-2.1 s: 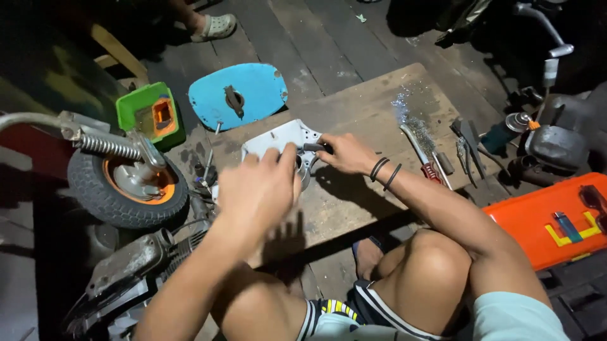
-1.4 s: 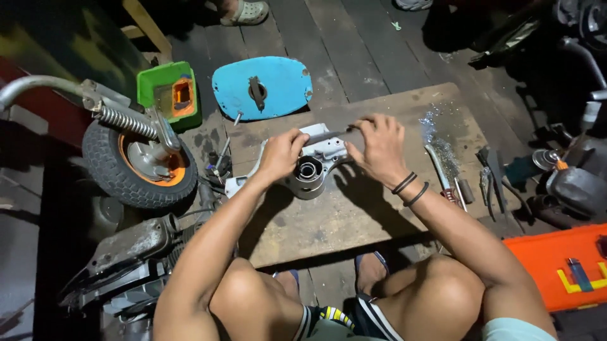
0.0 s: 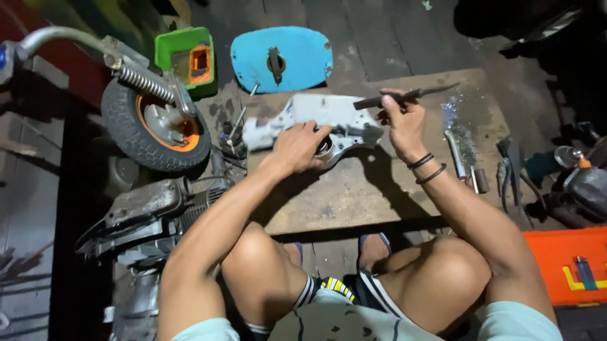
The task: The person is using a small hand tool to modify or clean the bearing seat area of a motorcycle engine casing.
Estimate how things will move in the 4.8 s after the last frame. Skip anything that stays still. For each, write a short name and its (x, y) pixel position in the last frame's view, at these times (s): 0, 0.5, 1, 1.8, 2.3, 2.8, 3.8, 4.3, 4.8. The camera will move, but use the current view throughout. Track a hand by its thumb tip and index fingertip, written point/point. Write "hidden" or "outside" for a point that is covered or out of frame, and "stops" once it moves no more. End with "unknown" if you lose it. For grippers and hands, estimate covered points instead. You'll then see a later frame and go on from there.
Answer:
dark metal hand file: (403, 97) (399, 102) (382, 123) (369, 133) (381, 128) (365, 140) (375, 135) (374, 134) (364, 143)
left hand: (321, 162)/(323, 130) (296, 152)/(320, 137) (316, 163)/(318, 123) (321, 161)/(320, 126) stops
right hand: (385, 97)/(382, 90) (382, 105)/(380, 99) (367, 124)/(372, 121) (356, 134)/(353, 129) (363, 131)/(365, 131) (354, 141)/(352, 137) (360, 136)/(359, 131) (361, 136)/(360, 131) (354, 147)/(353, 141)

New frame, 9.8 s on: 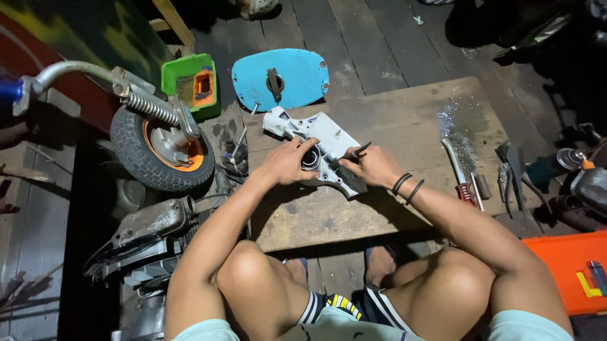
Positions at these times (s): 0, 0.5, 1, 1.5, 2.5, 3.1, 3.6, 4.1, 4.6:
dark metal hand file: (351, 156) (346, 164) (346, 168) (342, 170) (341, 170) (343, 167) (337, 164) (335, 159) (332, 157)
right hand: (343, 162)/(351, 165) (350, 171)/(346, 161) (348, 174)/(341, 164) (343, 173)/(335, 165) (341, 172)/(337, 165) (341, 171)/(342, 164) (337, 170)/(340, 162) (336, 168)/(342, 162) (333, 165)/(346, 164)

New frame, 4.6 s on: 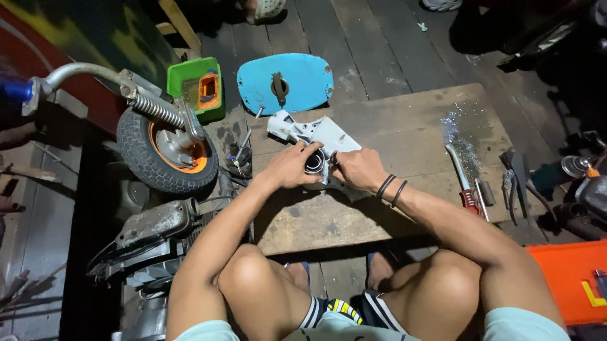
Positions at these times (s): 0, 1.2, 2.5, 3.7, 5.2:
dark metal hand file: (334, 159) (345, 150) (346, 150) (345, 157) (341, 164)

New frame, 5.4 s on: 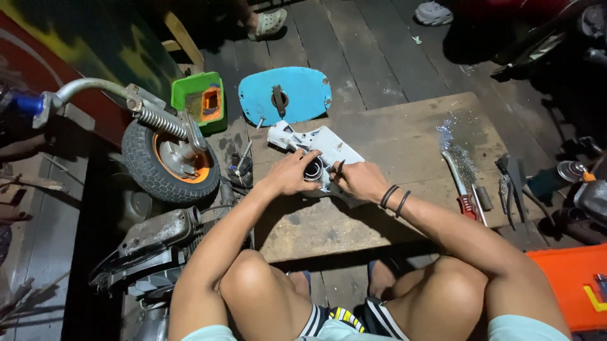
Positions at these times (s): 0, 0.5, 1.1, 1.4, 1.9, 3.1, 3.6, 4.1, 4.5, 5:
right hand: (339, 179)/(344, 177) (341, 177)/(344, 175) (338, 173)/(341, 170) (339, 174)/(342, 172) (340, 177)/(344, 176) (338, 173)/(341, 168) (335, 175)/(338, 166) (337, 175)/(338, 167) (337, 174)/(335, 164) (331, 178)/(331, 169)

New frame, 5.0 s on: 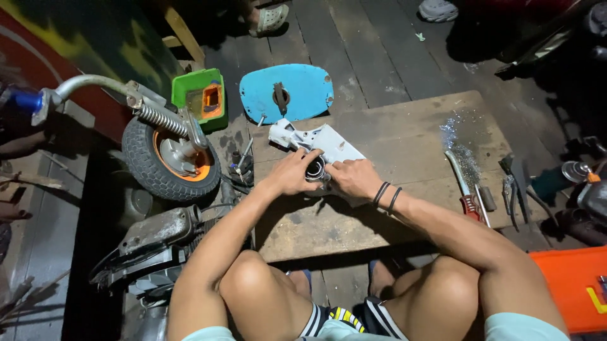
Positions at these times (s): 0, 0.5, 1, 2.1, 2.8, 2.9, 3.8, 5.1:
dark metal hand file: (328, 171) (335, 158) (347, 148) (371, 151) (363, 155) (365, 148) (353, 159) (350, 163)
left hand: (319, 188)/(319, 151) (319, 187)/(319, 151) (318, 186)/(318, 149) (316, 184)/(316, 146) (317, 186)/(315, 149) (320, 186)/(316, 149) (331, 185)/(322, 149) (330, 185)/(323, 151)
right hand: (332, 177)/(332, 168) (338, 171)/(344, 169) (338, 158)/(345, 161) (350, 153)/(355, 151) (362, 150)/(356, 145) (361, 150)/(355, 142) (358, 165)/(349, 146) (357, 171)/(349, 155)

